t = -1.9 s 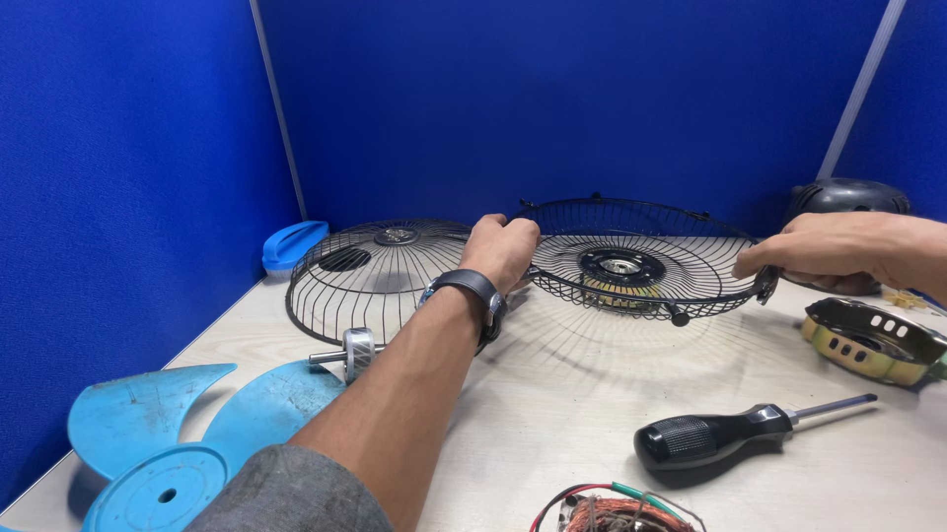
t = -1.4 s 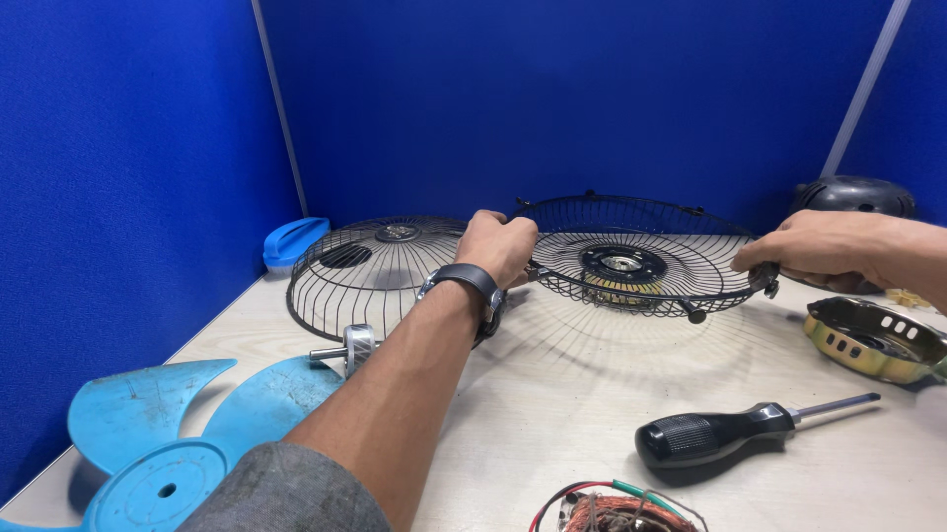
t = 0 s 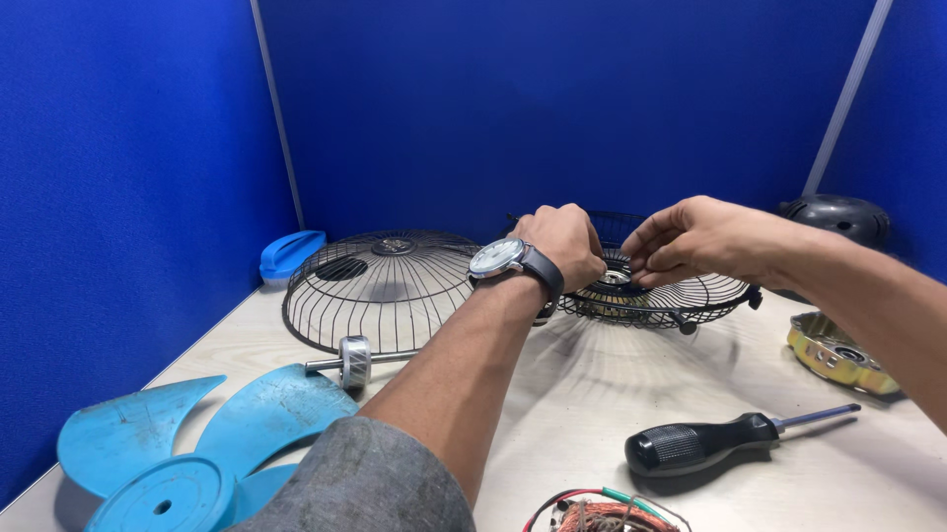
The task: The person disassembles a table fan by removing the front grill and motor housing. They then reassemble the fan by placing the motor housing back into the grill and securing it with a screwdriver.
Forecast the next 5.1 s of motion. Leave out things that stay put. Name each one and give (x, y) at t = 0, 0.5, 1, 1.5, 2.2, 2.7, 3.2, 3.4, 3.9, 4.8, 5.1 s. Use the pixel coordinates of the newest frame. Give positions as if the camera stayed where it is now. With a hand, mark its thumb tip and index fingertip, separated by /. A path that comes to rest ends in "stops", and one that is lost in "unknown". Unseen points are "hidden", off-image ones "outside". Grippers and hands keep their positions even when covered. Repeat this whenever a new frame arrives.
left hand: (590, 268)/(600, 260) (601, 283)/(589, 263) (573, 259)/(573, 243) (576, 261)/(592, 256) (598, 280)/(600, 275) stops
right hand: (644, 263)/(632, 256) (618, 271)/(607, 246) (622, 278)/(583, 234) (628, 283)/(642, 274) (632, 284)/(635, 274) (628, 277)/(635, 273) (628, 271)/(633, 278) (625, 273)/(630, 279) (627, 266)/(628, 270) (616, 284)/(620, 274) (611, 281)/(622, 273)

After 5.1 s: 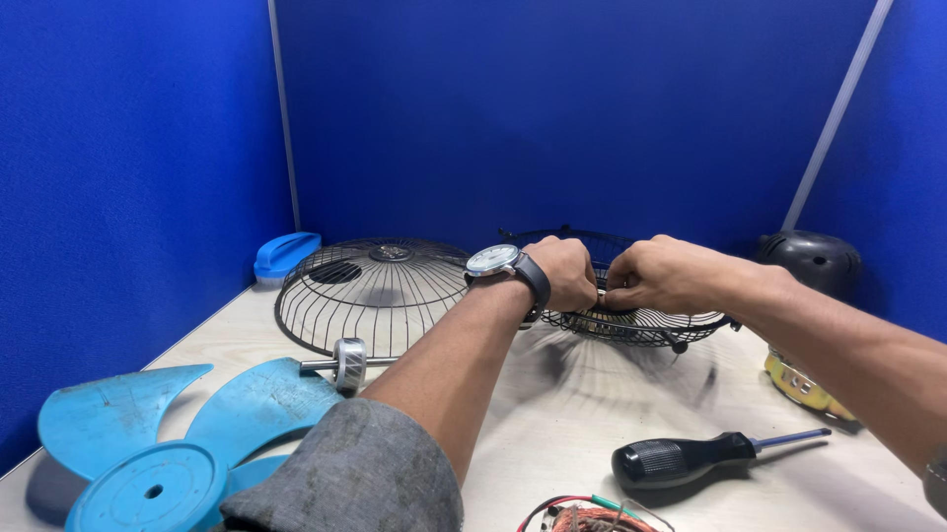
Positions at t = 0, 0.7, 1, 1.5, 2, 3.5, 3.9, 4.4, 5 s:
left hand: (589, 299)/(592, 294) (573, 285)/(580, 280) (549, 267)/(561, 265) (549, 276)/(561, 272) (548, 272)/(565, 271) (552, 279)/(570, 277) stops

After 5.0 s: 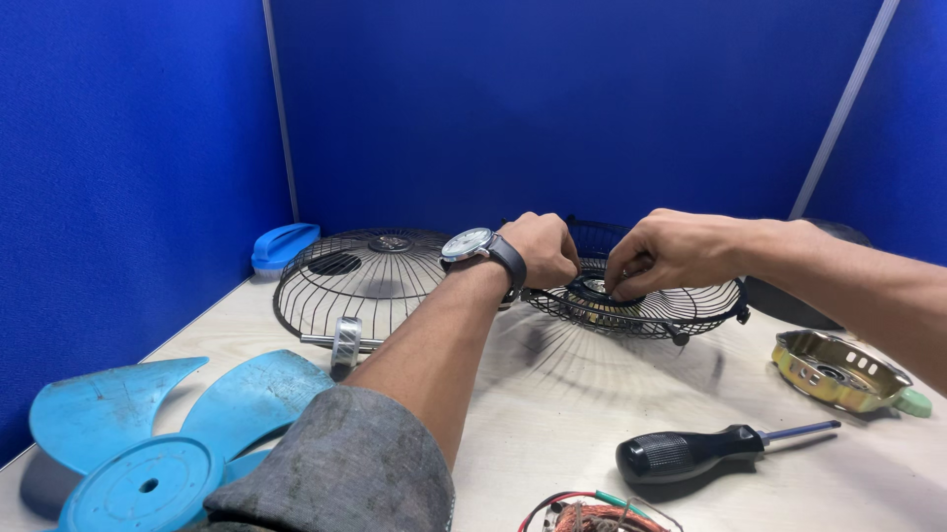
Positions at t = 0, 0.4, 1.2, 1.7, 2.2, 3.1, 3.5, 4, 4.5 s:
left hand: (558, 272)/(575, 269) (556, 272)/(573, 271) (621, 298)/(606, 265) (615, 285)/(594, 262) (598, 276)/(591, 272) (621, 291)/(606, 270) (608, 276)/(615, 274) (614, 278)/(618, 272) (601, 278)/(597, 278)
right hand: (617, 300)/(611, 290) (608, 296)/(622, 295) (692, 247)/(704, 267) (705, 242)/(723, 250) (703, 245)/(720, 248) (711, 241)/(724, 249) (710, 242)/(724, 248) (711, 244)/(723, 247) (717, 246)/(739, 247)

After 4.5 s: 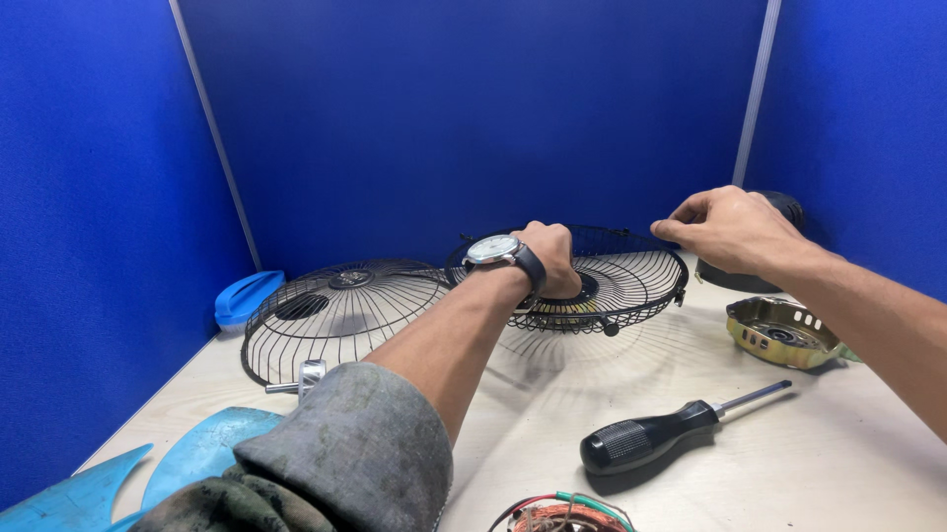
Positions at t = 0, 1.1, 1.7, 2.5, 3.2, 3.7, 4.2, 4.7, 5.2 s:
left hand: (553, 280)/(551, 279) (567, 293)/(561, 283) (569, 287)/(557, 282) (552, 293)/(567, 277) (569, 286)/(565, 285) (563, 290)/(569, 286) (568, 280)/(568, 274) (558, 288)/(567, 278) (572, 293)/(553, 282)
right hand: (659, 231)/(681, 229) (665, 265)/(668, 271) (663, 268)/(671, 264) (659, 269)/(666, 266) (659, 268)/(671, 258) (658, 267)/(671, 256) (657, 265)/(671, 258) (655, 266)/(669, 259) (654, 264)/(666, 264)

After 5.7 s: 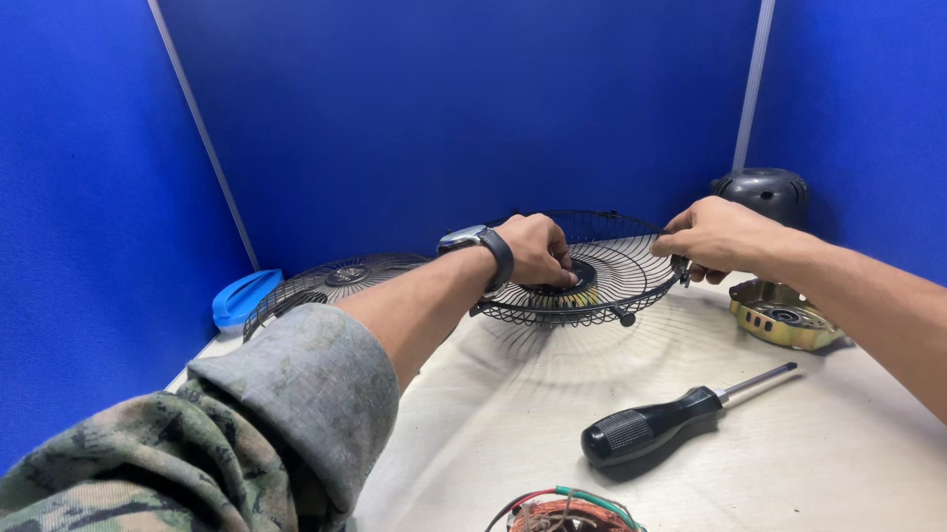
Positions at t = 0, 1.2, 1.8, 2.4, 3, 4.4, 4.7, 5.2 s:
right hand: (660, 249)/(672, 244) (655, 227)/(694, 275) (676, 227)/(706, 255) (682, 303)/(690, 315) (619, 326)/(679, 317) (589, 283)/(603, 292) (587, 284)/(608, 300) (598, 317)/(638, 309)

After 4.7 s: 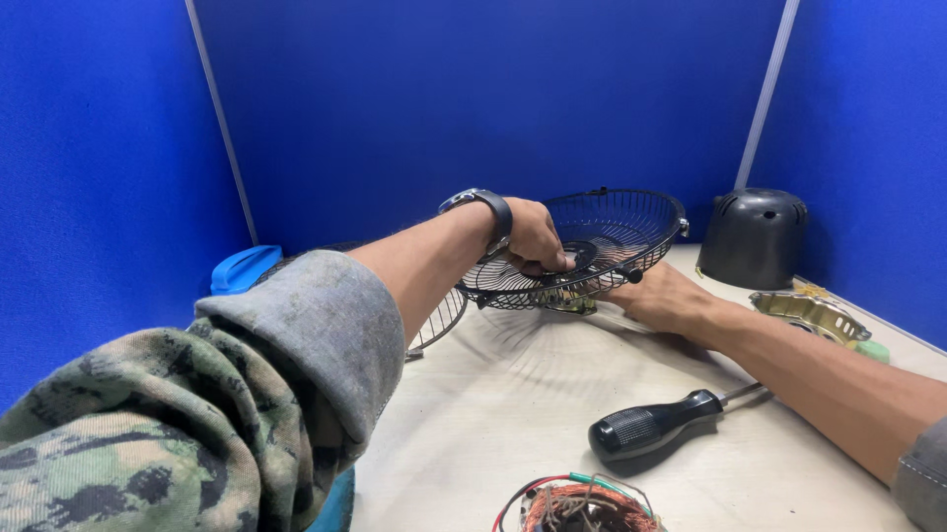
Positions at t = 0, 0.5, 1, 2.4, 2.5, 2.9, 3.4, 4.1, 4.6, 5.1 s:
black wire rear fan grill with rim clips: (570, 257) (569, 260) (571, 254) (566, 238) (565, 237) (568, 239) (574, 236) (577, 247) (577, 239) (572, 229)
brass-coloured slotted front motor housing: (567, 294) (568, 293) (568, 291) (564, 288) (560, 289) (576, 278) (577, 290) (581, 290) (589, 280) (579, 269)
left hand: (572, 269)/(555, 271) (574, 270)/(558, 272) (579, 261)/(559, 273) (572, 239)/(569, 252) (572, 238)/(569, 252) (575, 240)/(567, 254) (582, 238)/(562, 255) (576, 251)/(554, 264) (571, 243)/(544, 258) (578, 230)/(560, 248)
right hand: (586, 287)/(605, 305) (594, 321)/(633, 317) (571, 322)/(590, 301) (554, 322)/(594, 253) (555, 316)/(582, 268) (583, 288)/(597, 278) (587, 311)/(590, 269) (589, 313)/(585, 283) (599, 306)/(593, 261) (593, 286)/(590, 238)

